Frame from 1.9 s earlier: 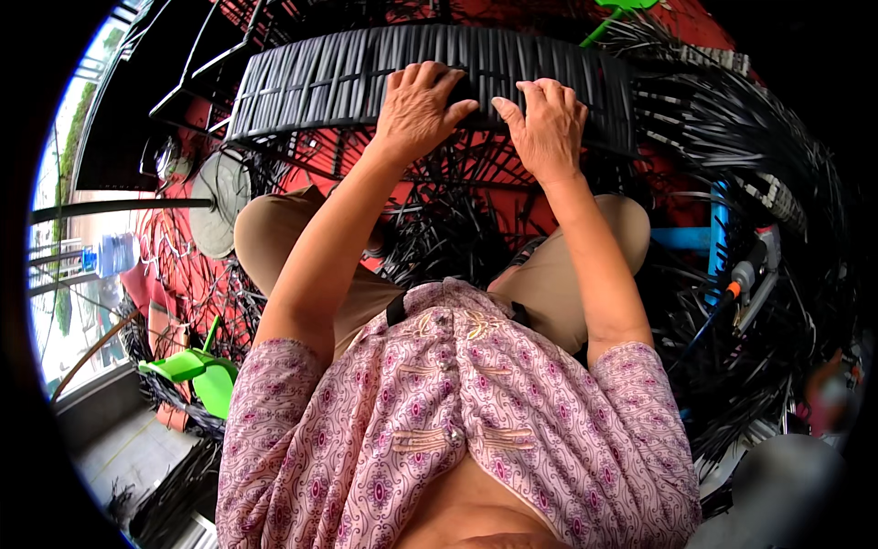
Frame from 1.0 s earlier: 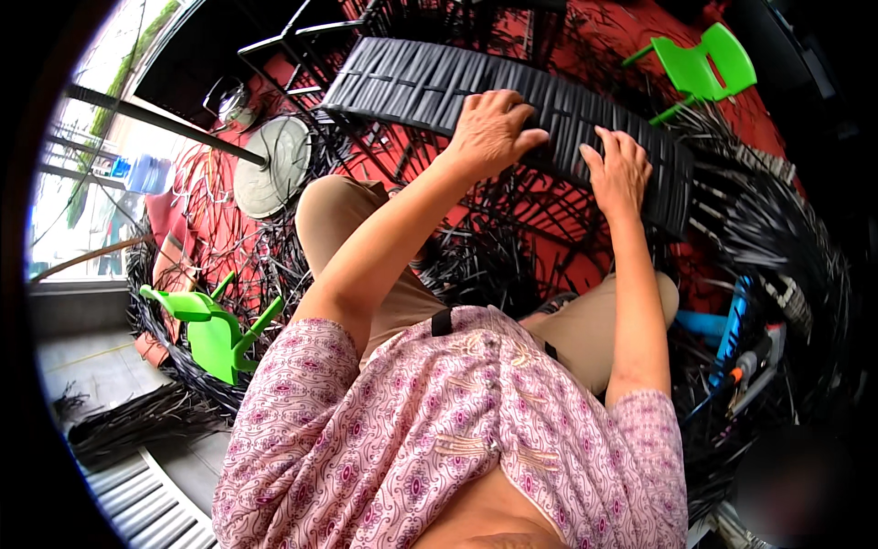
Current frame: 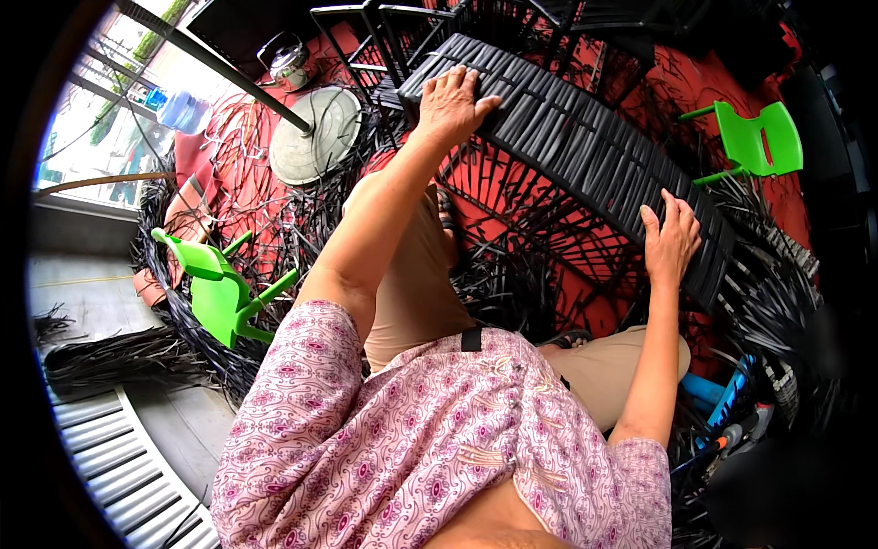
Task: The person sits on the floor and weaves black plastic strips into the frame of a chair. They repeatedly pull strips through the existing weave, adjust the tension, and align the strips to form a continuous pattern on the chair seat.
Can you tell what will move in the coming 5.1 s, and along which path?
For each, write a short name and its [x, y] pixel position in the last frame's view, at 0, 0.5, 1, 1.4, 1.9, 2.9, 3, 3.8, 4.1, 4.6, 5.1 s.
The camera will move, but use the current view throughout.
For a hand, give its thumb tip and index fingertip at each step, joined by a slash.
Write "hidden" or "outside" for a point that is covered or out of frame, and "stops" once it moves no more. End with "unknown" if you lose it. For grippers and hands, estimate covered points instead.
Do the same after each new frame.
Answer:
left hand: [498, 100]/[471, 68] [546, 116]/[522, 92] [590, 148]/[582, 110] [603, 172]/[599, 132] [604, 176]/[600, 133] [575, 173]/[580, 137] stops
right hand: [646, 208]/[668, 193] [644, 208]/[670, 192] [639, 205]/[666, 191] [658, 203]/[680, 193] [714, 237]/[729, 232] [760, 322]/[759, 324] [780, 323]/[781, 322] [752, 404]/[757, 397] [757, 377]/[760, 374] [756, 365]/[755, 369] [755, 367]/[755, 364]

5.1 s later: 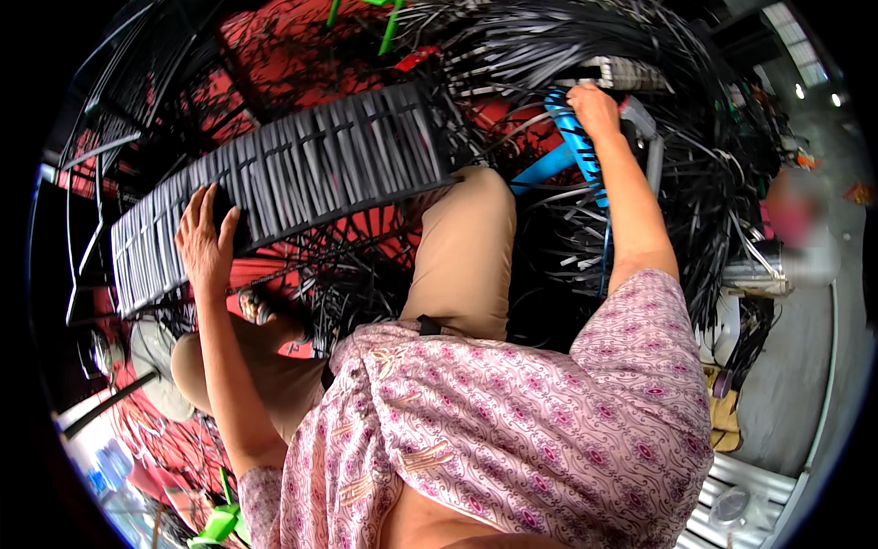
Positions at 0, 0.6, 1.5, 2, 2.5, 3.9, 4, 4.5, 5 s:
black woven chair frame: [274, 185] [274, 185] [274, 185] [274, 185] [274, 185] [274, 185] [274, 185] [274, 185] [261, 197]
black plastic weaving strip: [569, 88] [324, 206] [287, 293] [286, 296] [288, 301] [385, 334] [385, 335] [493, 163] [460, 207]
left hand: [231, 210]/[211, 184] [226, 219]/[216, 199] [271, 298]/[270, 283] [285, 304]/[288, 295] [285, 309]/[289, 295] [369, 337]/[378, 329] [371, 338]/[377, 330] [298, 266]/[305, 255] [221, 267]/[231, 275]
right hand: [576, 98]/[573, 96] [334, 213]/[341, 201] [291, 279]/[295, 271] [300, 288]/[285, 289] [308, 303]/[289, 302] [397, 338]/[391, 315] [392, 339]/[393, 316] [476, 139]/[468, 142] [442, 184]/[436, 193]

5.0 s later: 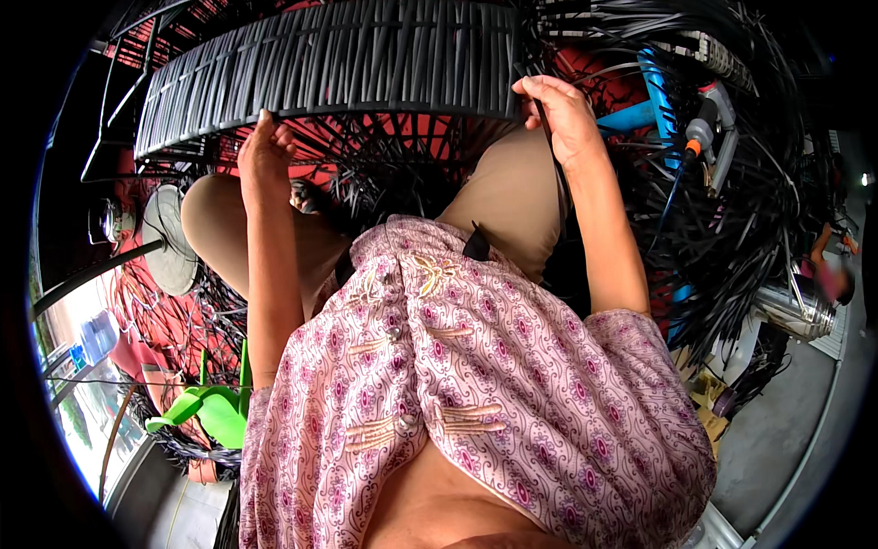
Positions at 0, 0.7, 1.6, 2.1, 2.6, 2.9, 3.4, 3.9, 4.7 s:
black woven chair frame: [322, 66] [323, 87] [333, 88] [347, 96] [362, 88] [371, 66] [354, 74] [341, 79] [333, 80]
black plastic weaving strip: [538, 107] [491, 130] [488, 138] [549, 67] [507, 47] [560, 63] [516, 89] [490, 98] [479, 106]
left hand: [263, 115]/[271, 125] [466, 115]/[457, 104] [468, 43]/[469, 34] [466, 48]/[471, 46] [477, 44]/[482, 44] [489, 37]/[479, 33] [477, 105]/[458, 96] [474, 96]/[464, 85] [468, 103]/[460, 103]
right hand: [526, 80]/[517, 87] [503, 134]/[491, 141] [498, 140]/[486, 151] [551, 62]/[535, 68] [502, 26]/[485, 33] [561, 32]/[543, 35] [522, 101]/[512, 98] [499, 110]/[498, 100] [488, 111]/[491, 106]

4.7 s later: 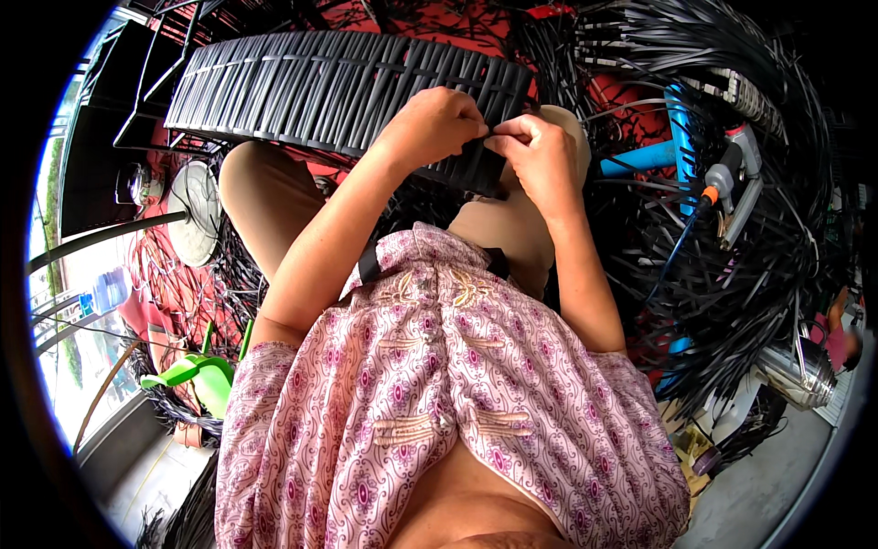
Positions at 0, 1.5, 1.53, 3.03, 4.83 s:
black woven chair frame: [350, 96] [323, 111] [323, 111] [258, 153] [258, 153]
black plastic weaving strip: [490, 133] [482, 74] [482, 74] [433, 58] [391, 61]
left hand: [479, 129]/[473, 127] [457, 92]/[450, 89] [456, 91]/[450, 89] [417, 58]/[411, 57] [383, 61]/[376, 62]
right hand: [496, 139]/[501, 134] [484, 73]/[484, 84] [483, 73]/[483, 85] [429, 74]/[432, 72] [396, 73]/[399, 62]

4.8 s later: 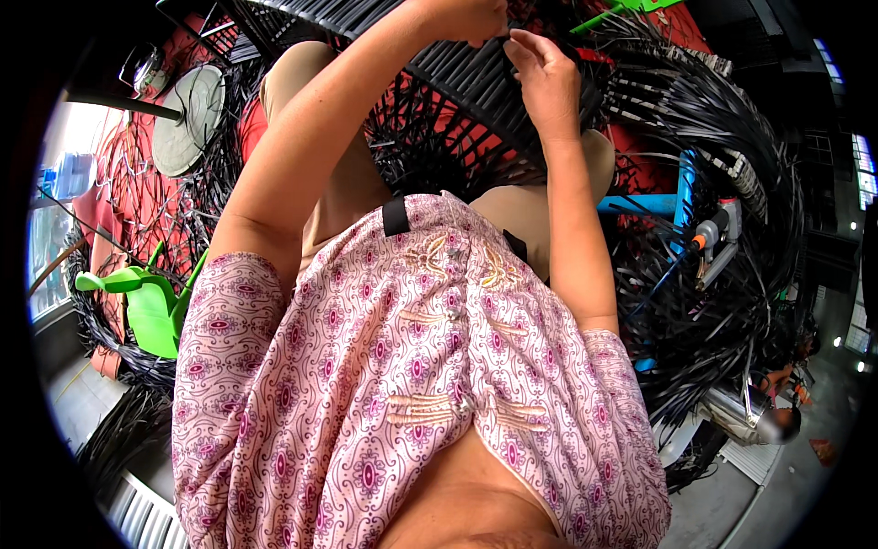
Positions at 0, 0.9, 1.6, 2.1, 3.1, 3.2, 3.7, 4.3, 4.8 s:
black plastic weaving strip: [508, 37] [503, 56] [510, 56] [511, 60] [479, 12] [482, 15] [492, 37] [466, 43] [457, 41]
left hand: [493, 34]/[484, 32] [485, 57]/[473, 62] [491, 51]/[485, 48] [493, 62]/[482, 65] [478, 5]/[465, 14] outside/[469, 10] [460, 43]/[449, 36] [450, 40]/[445, 47] [439, 38]/[428, 40]
right hand: [519, 48]/[519, 41] [509, 58]/[504, 57] [516, 59]/[511, 56] [517, 61]/[511, 61] [488, 26]/[488, 21] [488, 21]/[482, 18] [495, 33]/[490, 34] [477, 43]/[471, 51] [464, 41]/[466, 52]

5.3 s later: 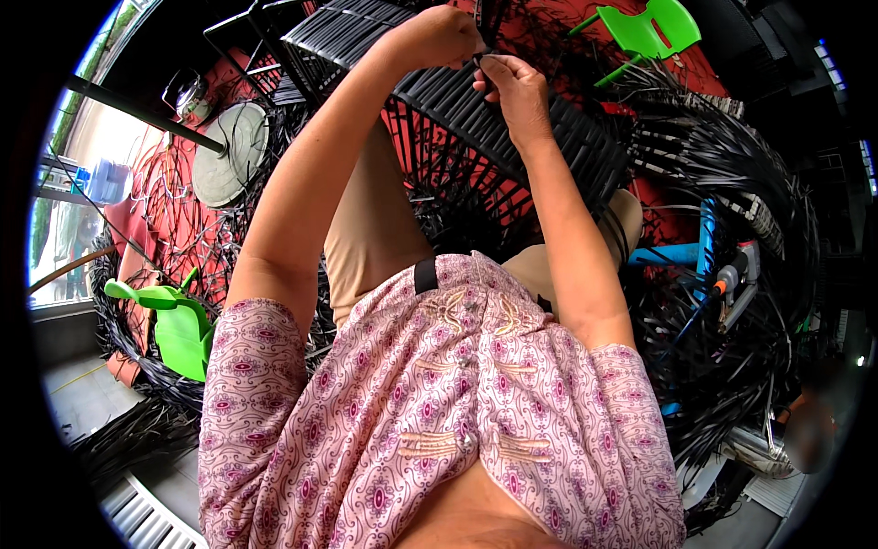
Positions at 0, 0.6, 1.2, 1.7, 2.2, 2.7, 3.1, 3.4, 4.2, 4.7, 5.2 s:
black plastic weaving strip: [481, 55] [492, 83] [490, 85] [477, 91] [471, 86] [451, 66] [465, 57] [470, 70] [465, 72] [458, 63] [453, 62]
left hand: [474, 42]/[472, 49] [462, 86]/[456, 84] [465, 84]/[460, 81] [466, 87]/[464, 84] [465, 90]/[456, 93] [429, 49]/[425, 55] [440, 55]/[431, 56] [444, 77]/[442, 72] [448, 63]/[441, 62] [446, 58]/[442, 58] [440, 64]/[450, 60]
right hand: [491, 59]/[482, 65] [496, 77]/[492, 87] [496, 80]/[493, 91] [492, 87]/[491, 100] [478, 85]/[481, 91] [463, 63]/[472, 64] [472, 51]/[468, 59] [476, 64]/[473, 70] [470, 70]/[471, 80] [465, 73]/[466, 75] [447, 74]/[457, 71]

